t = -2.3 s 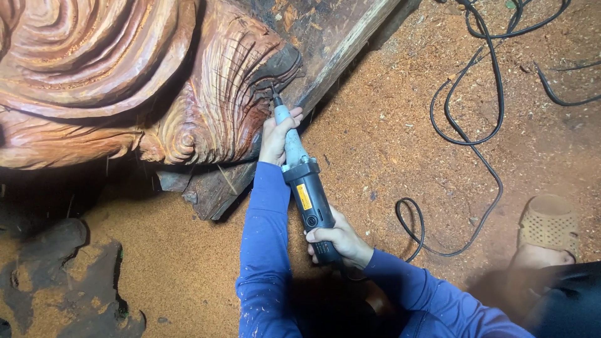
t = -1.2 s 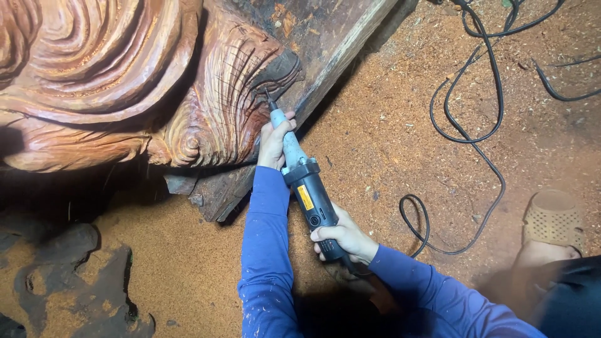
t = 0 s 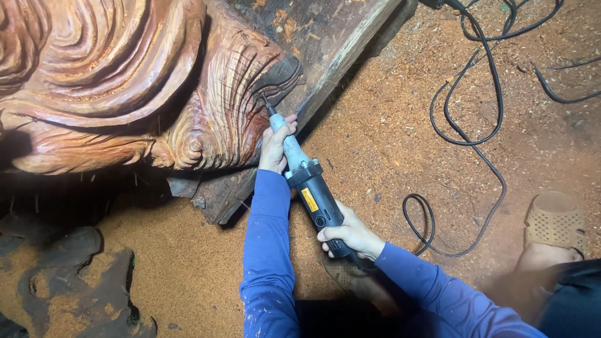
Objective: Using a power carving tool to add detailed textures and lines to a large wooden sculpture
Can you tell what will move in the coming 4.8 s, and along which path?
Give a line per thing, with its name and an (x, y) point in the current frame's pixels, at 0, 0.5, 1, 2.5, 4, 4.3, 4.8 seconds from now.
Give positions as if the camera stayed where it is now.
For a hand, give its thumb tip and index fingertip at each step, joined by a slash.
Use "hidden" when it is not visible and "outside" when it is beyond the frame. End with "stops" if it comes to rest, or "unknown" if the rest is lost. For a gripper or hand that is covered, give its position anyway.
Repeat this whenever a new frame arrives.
blue and black power carving grinder: (306, 178) (308, 178) (312, 175) (316, 177) (320, 179) stops
left hand: (296, 129)/(296, 116) (295, 129)/(294, 115) (296, 130)/(294, 115) (298, 132)/(294, 118) (298, 138)/(297, 136) (297, 139)/(296, 138) (293, 142)/(291, 140)
right hand: (317, 238)/(314, 213) (323, 236)/(321, 210) (330, 232)/(326, 205) (336, 224)/(330, 194) (339, 221)/(335, 189) (341, 221)/(337, 188) (342, 218)/(338, 184)

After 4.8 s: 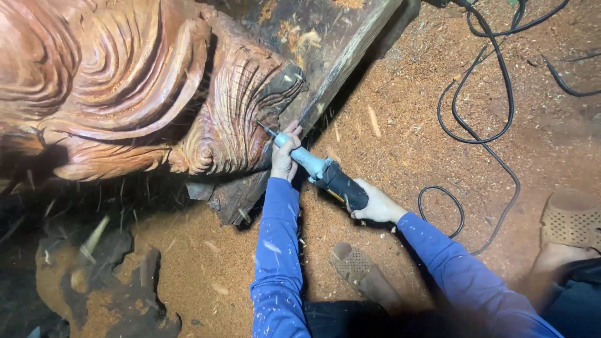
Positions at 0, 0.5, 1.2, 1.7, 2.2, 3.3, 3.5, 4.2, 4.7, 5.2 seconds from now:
blue and black power carving grinder: (329, 176) (320, 181) (324, 172) (323, 178) (323, 177) (323, 178) (322, 178) (324, 180) (323, 180) (312, 189)
left hand: (300, 144)/(299, 142) (318, 133)/(310, 133) (329, 126)/(317, 130) (322, 132)/(317, 137) (321, 132)/(317, 132) (319, 132)/(314, 124) (318, 132)/(314, 123) (318, 134)/(314, 123) (316, 134)/(312, 123) (311, 140)/(304, 142)
right hand: (350, 217)/(346, 184) (325, 235)/(327, 214) (324, 225)/(325, 214) (325, 232)/(327, 218) (327, 234)/(329, 218) (328, 234)/(330, 215) (328, 233)/(330, 214) (330, 234)/(332, 212) (332, 234)/(332, 211) (312, 245)/(315, 229)

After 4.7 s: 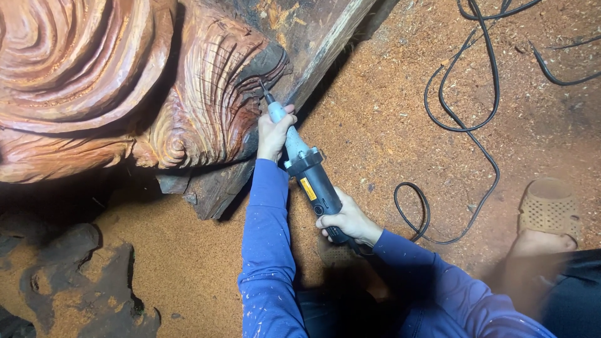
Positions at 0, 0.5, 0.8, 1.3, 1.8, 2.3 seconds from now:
blue and black power carving grinder: (306, 167) (295, 177) (291, 167) (290, 170) stops
left hand: (299, 117)/(293, 105) (293, 123)/(285, 126) (295, 116)/(288, 120) (288, 118)/(284, 120) (284, 120)/(282, 119) (279, 121)/(278, 115)
right hand: (317, 224)/(316, 199) (297, 236)/(299, 220) (294, 227)/(294, 217) (292, 231)/(293, 219) (292, 233)/(293, 216) (303, 231)/(302, 198)

